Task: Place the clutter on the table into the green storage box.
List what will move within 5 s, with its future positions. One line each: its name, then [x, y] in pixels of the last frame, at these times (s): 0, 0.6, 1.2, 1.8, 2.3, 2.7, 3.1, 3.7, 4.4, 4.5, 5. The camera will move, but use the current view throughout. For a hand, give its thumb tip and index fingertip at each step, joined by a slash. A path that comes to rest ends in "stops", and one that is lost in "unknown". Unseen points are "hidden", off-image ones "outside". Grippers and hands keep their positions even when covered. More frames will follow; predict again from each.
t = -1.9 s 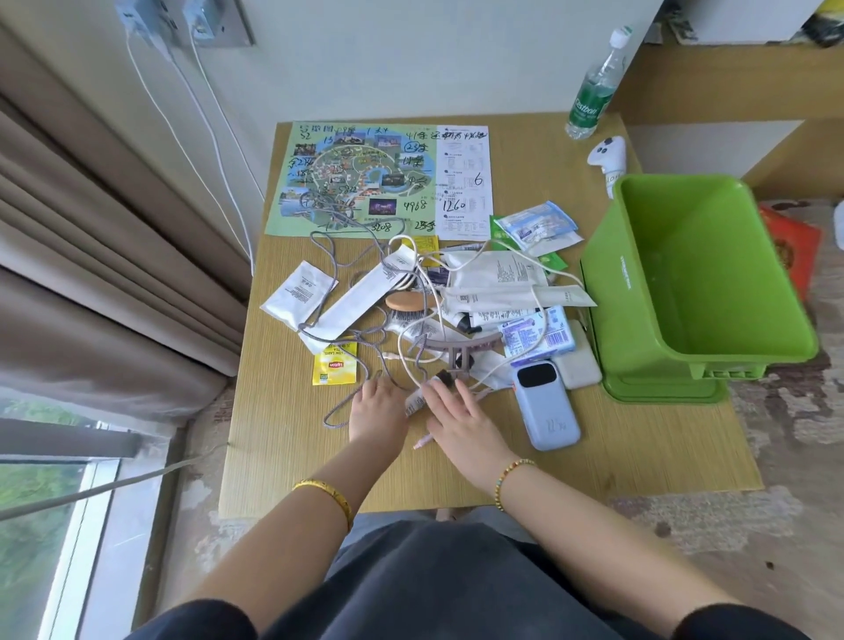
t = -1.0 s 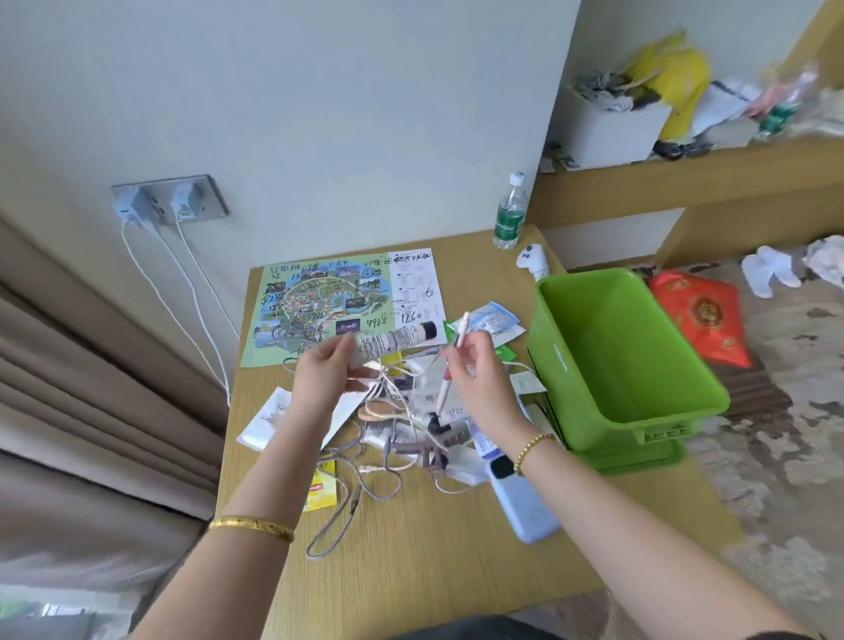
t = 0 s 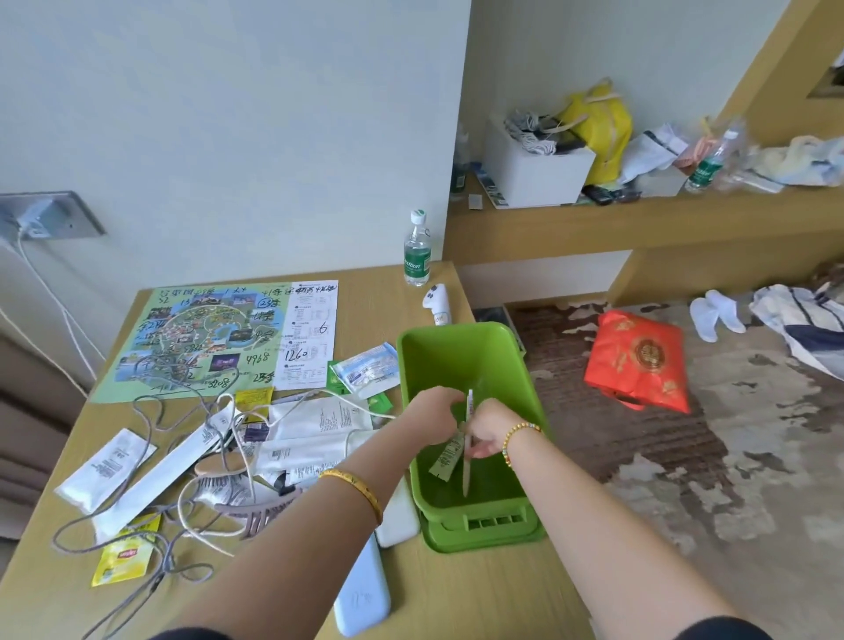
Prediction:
slim pink pen-like stick: [468, 442] hidden hidden hidden hidden [419, 471] stops
brown hair claw clip: [257, 512] [257, 512] [294, 500] [268, 448] [304, 367] [445, 387] [450, 394] [439, 419] stops
blue tissue pack: [331, 497] [331, 497] [331, 497] [337, 495] [354, 432] [488, 417] [486, 434] [487, 470] stops
long white sachet: [301, 458] [301, 458] [301, 458] [301, 458] [301, 458] [301, 458] [301, 458] [301, 458] [301, 458] [301, 458] [291, 440]
left hand: [439, 416]/[460, 392] [293, 421]/[308, 404] [264, 505]/[272, 503] [244, 425]/[267, 427] [279, 351]/[270, 327] [454, 394]/[455, 368] [460, 424]/[462, 392] [299, 404]/[312, 389] [261, 463]/[278, 418] [261, 465]/[278, 420] [275, 481]/[277, 436]
right hand: [466, 430]/[464, 428] [356, 370]/[349, 359] [364, 496]/[353, 449] [368, 489]/[367, 458] [356, 424]/[384, 409] [492, 414]/[516, 410] [496, 452]/[506, 439] [345, 394]/[338, 387] [332, 485]/[315, 459] [331, 487]/[311, 461] [326, 497]/[324, 485]

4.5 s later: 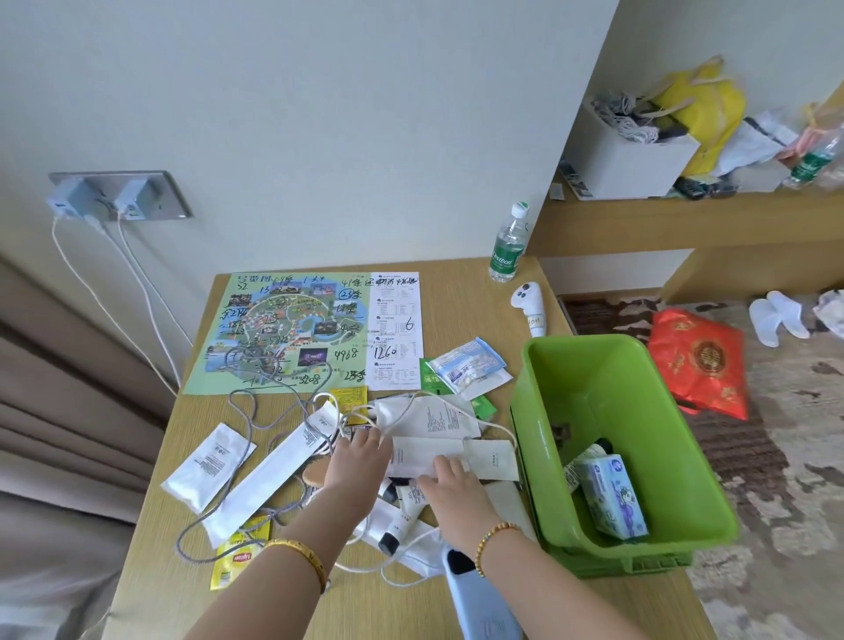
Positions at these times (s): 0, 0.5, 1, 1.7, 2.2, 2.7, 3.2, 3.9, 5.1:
long white sachet: [448, 458] [444, 465] [436, 467] [416, 344] [631, 396] [612, 437] [584, 447] [585, 432] [585, 432]
white tube with black cap: hidden hidden hidden [469, 399] [690, 383] [628, 415] [604, 416] [606, 436] [606, 436]
left hand: [370, 473]/[384, 426] [386, 491]/[384, 442] [384, 454]/[377, 465] [349, 355]/[348, 368] [580, 407]/[611, 410] [594, 451]/[597, 461] [572, 463]/[562, 445] [478, 412]/[480, 394] [405, 522]/[393, 531]
right hand: [448, 502]/[422, 472] [444, 513]/[437, 498] [439, 494]/[424, 481] [468, 382]/[463, 379] [690, 391]/[705, 371] [637, 442]/[628, 418] [586, 456]/[569, 435] [546, 402]/[522, 391] [448, 507]/[440, 487]

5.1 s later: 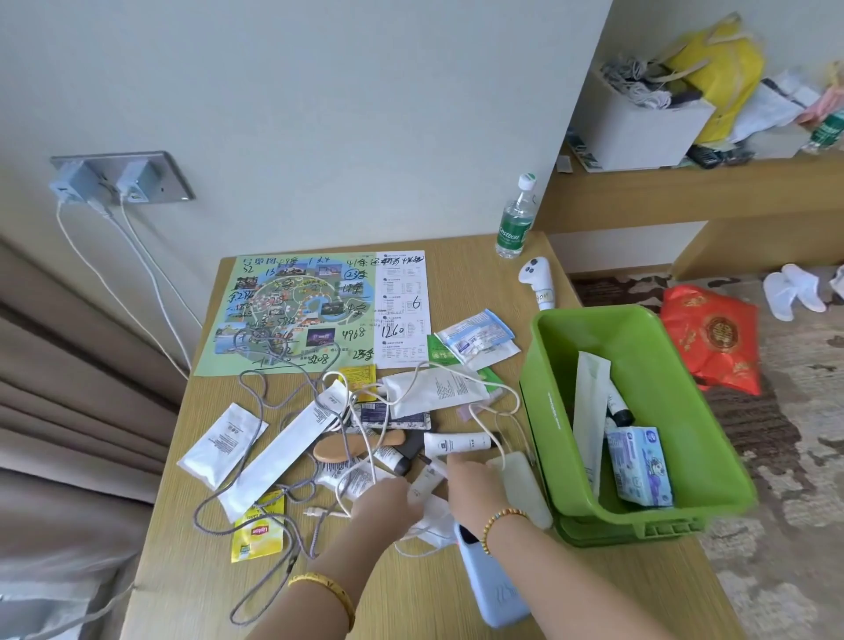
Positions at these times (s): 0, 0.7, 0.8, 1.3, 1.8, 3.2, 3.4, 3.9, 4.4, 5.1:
white tube with black cap: [422, 487] [541, 344] [585, 366] [595, 450] hidden [602, 462] stops
small slim white tube: [442, 468] [605, 341] [630, 365] [611, 405] hidden [605, 421] [605, 421] [605, 421] [605, 421] hidden
white tube with black cap: [459, 443] [459, 443] [459, 443] [459, 443] [459, 443] [463, 447] [463, 450] [431, 438] [454, 349] [595, 398]
white power bank with cord: [522, 488] [522, 488] [522, 488] [522, 488] [522, 488] [489, 477] [490, 477] [480, 472] [507, 401] [657, 403]
left hand: [416, 494]/[405, 503] [543, 363]/[552, 341] [581, 374]/[603, 366] [617, 413]/[617, 426] [482, 373]/[494, 367] [468, 457]/[441, 440] [463, 465]/[440, 444] [436, 445]/[424, 454] [464, 362]/[458, 362] [626, 410]/[608, 407]
right hand: [458, 480]/[451, 460] [621, 357]/[616, 333] [650, 379]/[641, 354] [639, 423]/[621, 436] [576, 378]/[559, 359] [482, 492]/[512, 451] [480, 494]/[515, 450] [478, 481]/[495, 467] [505, 400]/[516, 385] [661, 411]/[675, 404]

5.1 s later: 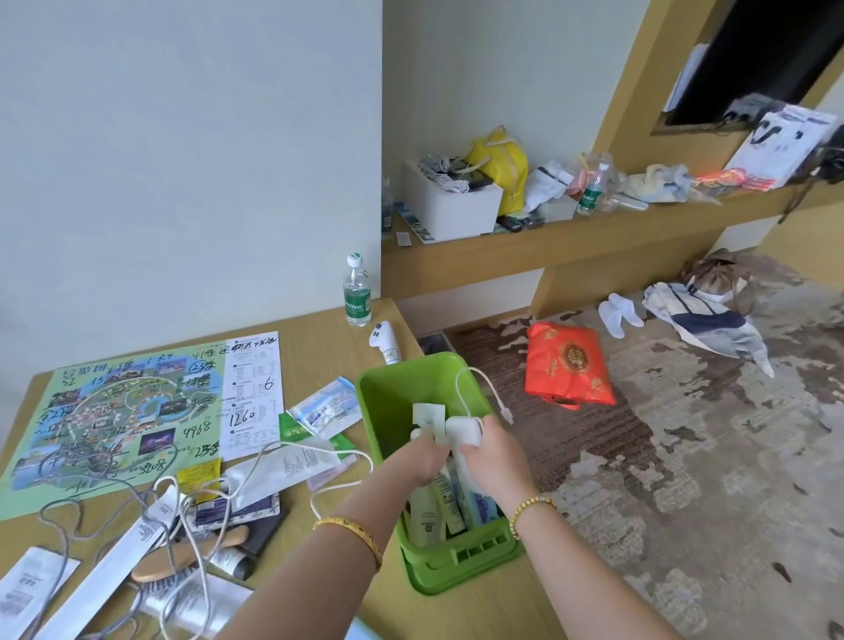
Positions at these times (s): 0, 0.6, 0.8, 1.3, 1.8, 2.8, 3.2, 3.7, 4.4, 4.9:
white power bank with cord: [463, 434] [426, 483] [420, 506] [427, 509] [427, 509] hidden hidden hidden hidden hidden
wooden hairbrush: [175, 558] [175, 558] [175, 558] [175, 558] [175, 558] [162, 569] [171, 556] [201, 547] [167, 530] [230, 554]
white tube with black cap: [231, 561] [231, 561] [231, 561] [231, 561] [231, 561] [232, 569] [241, 572] [273, 586] [304, 562] [297, 584]
white charging cable: [198, 548] [198, 548] [198, 548] [198, 548] [198, 548] [198, 548] [207, 574] [215, 598] outside outside
left hand: [440, 446]/[433, 448] [382, 429]/[400, 416] [339, 446]/[360, 433] [202, 569]/[229, 538] [113, 618]/[129, 605] [164, 558]/[149, 555] [163, 556]/[158, 536] [198, 538]/[177, 523] [147, 535]/[153, 501] [226, 544]/[231, 506]
right hand: [466, 441]/[478, 432] [446, 460]/[437, 457] [425, 445]/[414, 441] [279, 531]/[268, 528] [255, 607]/[257, 585] [244, 566]/[258, 569] [249, 565]/[260, 559] [251, 551]/[255, 549] [276, 514]/[283, 512] [249, 535]/[251, 534]

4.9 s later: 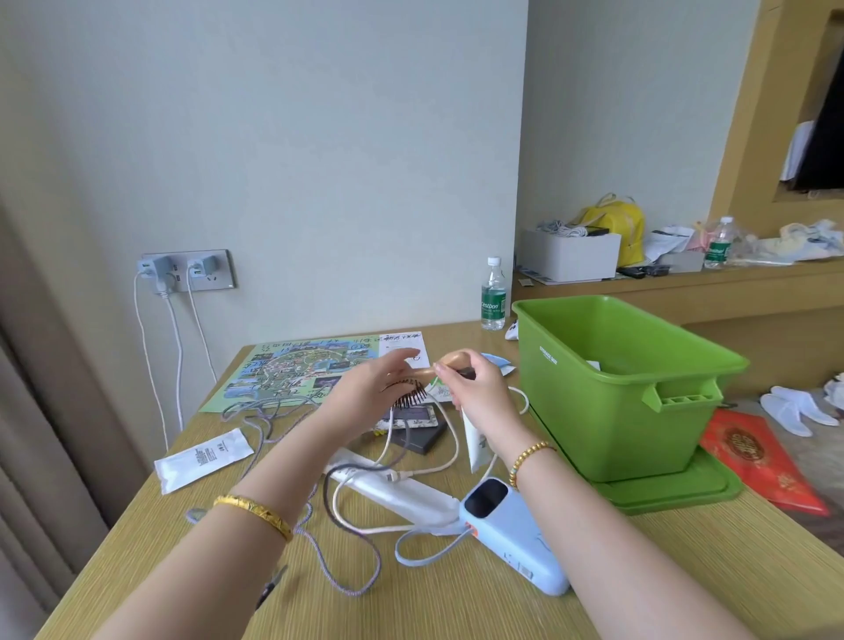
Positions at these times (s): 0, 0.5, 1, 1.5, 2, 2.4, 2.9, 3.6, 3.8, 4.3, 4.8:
wooden hairbrush: [415, 383] [402, 344] [467, 278] [612, 327] hidden hidden hidden hidden hidden hidden hidden
white tube with black cap: [473, 429] [469, 432] [528, 337] [637, 354] hidden hidden hidden hidden hidden hidden hidden
gray braided cable: [323, 508] [323, 508] [323, 508] [323, 508] [323, 508] [323, 508] [323, 508] [283, 547] [285, 541] [268, 536] [262, 564]
left hand: [410, 381]/[417, 349] [414, 344]/[427, 369] [470, 294]/[467, 306] [589, 338]/[590, 345] [530, 317]/[522, 311] [397, 427]/[396, 409] [341, 463]/[355, 445] [344, 477]/[339, 455] [323, 472]/[322, 467] [262, 457]/[291, 427] [256, 552]/[249, 533]
right hand: [435, 364]/[436, 363] [445, 351]/[438, 349] [541, 285]/[543, 265] [615, 334]/[619, 341] [572, 296]/[554, 292] [421, 413]/[408, 412] [419, 478]/[410, 476] [414, 448]/[416, 427] [403, 450]/[405, 429] [384, 476]/[385, 457] [382, 465]/[372, 451]

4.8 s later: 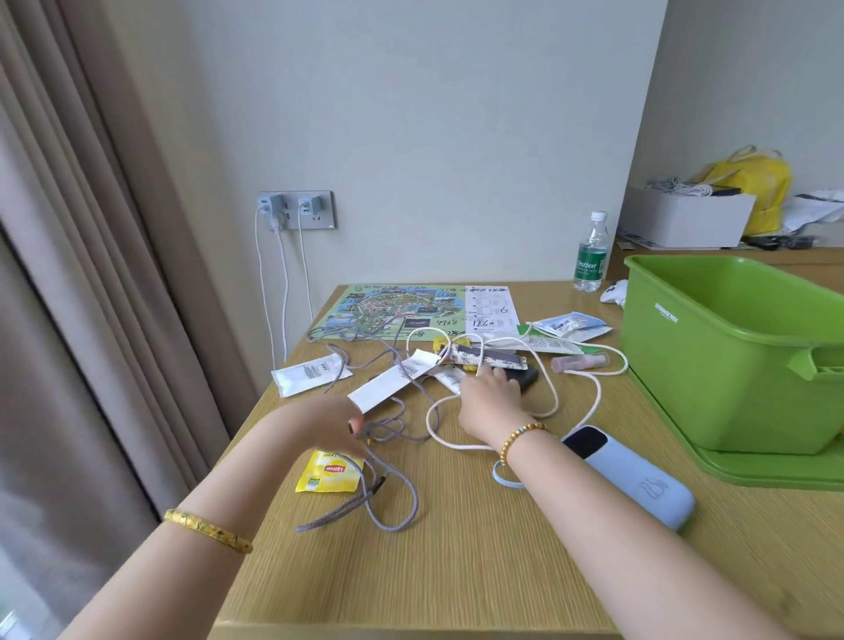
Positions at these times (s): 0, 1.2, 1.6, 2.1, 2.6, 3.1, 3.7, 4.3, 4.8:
yellow Lipton tea packet: [332, 470] [334, 416] [297, 410] [287, 361] [437, 297] [692, 271] [725, 294] [742, 332] hidden
long white sachet: [376, 389] [376, 389] [364, 399] [347, 355] [499, 263] [760, 259] [725, 313] [720, 310] [716, 307]
left hand: [365, 453]/[357, 438] [324, 398]/[313, 407] [275, 398]/[281, 408] [270, 373]/[284, 375] [425, 315]/[405, 289] [661, 250]/[683, 257] [708, 284]/[727, 289] [668, 260]/[672, 258] [387, 334]/[395, 324]
right hand: [477, 399]/[466, 386] [359, 402]/[378, 411] [353, 424]/[335, 410] [361, 355]/[356, 353] [496, 271]/[493, 306] [805, 251]/[771, 251] [819, 307]/[761, 312] [736, 270]/[686, 266] [468, 346]/[439, 338]

